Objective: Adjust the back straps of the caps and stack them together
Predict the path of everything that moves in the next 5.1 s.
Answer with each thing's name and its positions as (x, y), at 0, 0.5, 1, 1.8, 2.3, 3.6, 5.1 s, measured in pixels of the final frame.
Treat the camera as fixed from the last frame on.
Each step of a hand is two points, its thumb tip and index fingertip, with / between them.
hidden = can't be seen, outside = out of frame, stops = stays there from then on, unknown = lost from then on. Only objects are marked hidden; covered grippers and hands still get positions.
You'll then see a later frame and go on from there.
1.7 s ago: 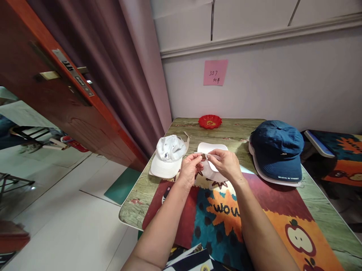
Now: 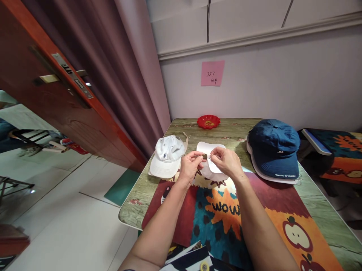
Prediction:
right hand: (213, 157)/(212, 159) (212, 157)/(211, 158) (211, 157)/(211, 160) (212, 159)/(211, 162) (223, 151)/(221, 157) (212, 158)/(213, 162) (214, 160)/(215, 165)

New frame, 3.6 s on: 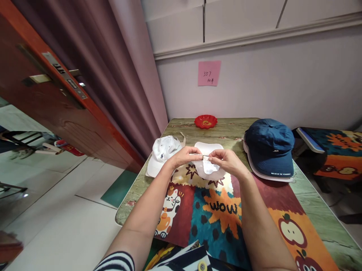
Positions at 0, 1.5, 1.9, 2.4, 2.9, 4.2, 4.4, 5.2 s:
left hand: (204, 158)/(203, 160) (202, 158)/(203, 159) (198, 162)/(201, 153) (199, 167)/(198, 166) (192, 167)/(195, 163) (173, 147)/(196, 141) (172, 144)/(196, 139) (179, 143)/(202, 141)
right hand: (209, 159)/(210, 162) (211, 161)/(212, 165) (224, 168)/(220, 157) (218, 173)/(223, 173) (224, 172)/(223, 165) (235, 144)/(213, 139) (245, 144)/(213, 137) (232, 141)/(214, 136)

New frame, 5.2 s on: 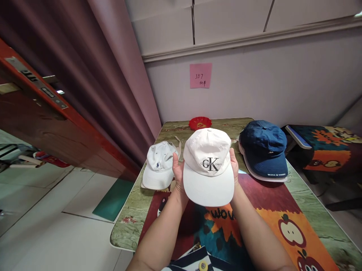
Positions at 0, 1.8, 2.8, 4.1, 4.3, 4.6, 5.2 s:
white cap with black CK logo: (208, 166) (199, 166) (264, 141) (264, 142) (263, 141) (263, 142) (265, 145)
left hand: (177, 152)/(200, 148) (182, 155)/(196, 153) (200, 185)/(202, 186) (200, 186)/(202, 187) (200, 186)/(202, 187) (200, 187)/(202, 187) (199, 190)/(204, 191)
right hand: (230, 147)/(212, 142) (211, 194)/(213, 178) (280, 165)/(282, 163) (280, 157)/(309, 156) (261, 150)/(301, 147) (252, 153)/(286, 151) (252, 160)/(284, 153)

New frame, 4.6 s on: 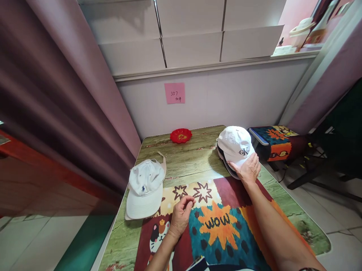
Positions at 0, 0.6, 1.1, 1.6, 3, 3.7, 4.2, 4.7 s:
white cap with small navy polo logo: (146, 187) (146, 187) (146, 187) (150, 187) (191, 195) (187, 200) (191, 161) (193, 183)
left hand: (193, 202)/(195, 201) (193, 206)/(197, 206) (163, 181)/(163, 180) (142, 177)/(141, 180) (162, 183)/(180, 187) (158, 178)/(178, 175) (177, 165)/(177, 158) (181, 185)/(180, 178)
right hand: (231, 158)/(255, 152) (232, 165)/(254, 155) (202, 180)/(205, 171) (203, 181)/(204, 174) (198, 171)/(188, 170) (207, 168)/(198, 168) (208, 155)/(206, 150) (210, 186)/(202, 174)

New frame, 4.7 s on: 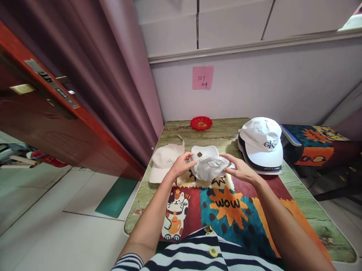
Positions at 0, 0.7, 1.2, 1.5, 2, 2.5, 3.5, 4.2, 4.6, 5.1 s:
left hand: (197, 163)/(197, 157) (198, 161)/(198, 158) (200, 160)/(203, 158) (202, 161)/(203, 158) (203, 162)/(203, 158) (207, 162)/(206, 158) (205, 163)/(206, 159) (200, 162)/(197, 161) (202, 160)/(199, 159) (204, 159)/(201, 158)
right hand: (224, 168)/(218, 157) (206, 167)/(207, 166) (217, 153)/(215, 155) (210, 155)/(210, 159) (209, 158)/(210, 164) (213, 159)/(215, 165) (212, 160)/(212, 164) (207, 161)/(206, 166) (209, 160)/(208, 164) (208, 159)/(209, 164)

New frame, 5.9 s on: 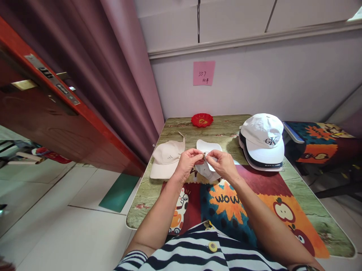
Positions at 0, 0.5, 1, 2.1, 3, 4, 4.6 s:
right hand: (206, 157)/(208, 161) (211, 156)/(212, 160) (210, 157)/(211, 160) (210, 156)/(211, 160) (210, 157)/(212, 161) (217, 158)/(218, 163) (208, 157)/(210, 162)

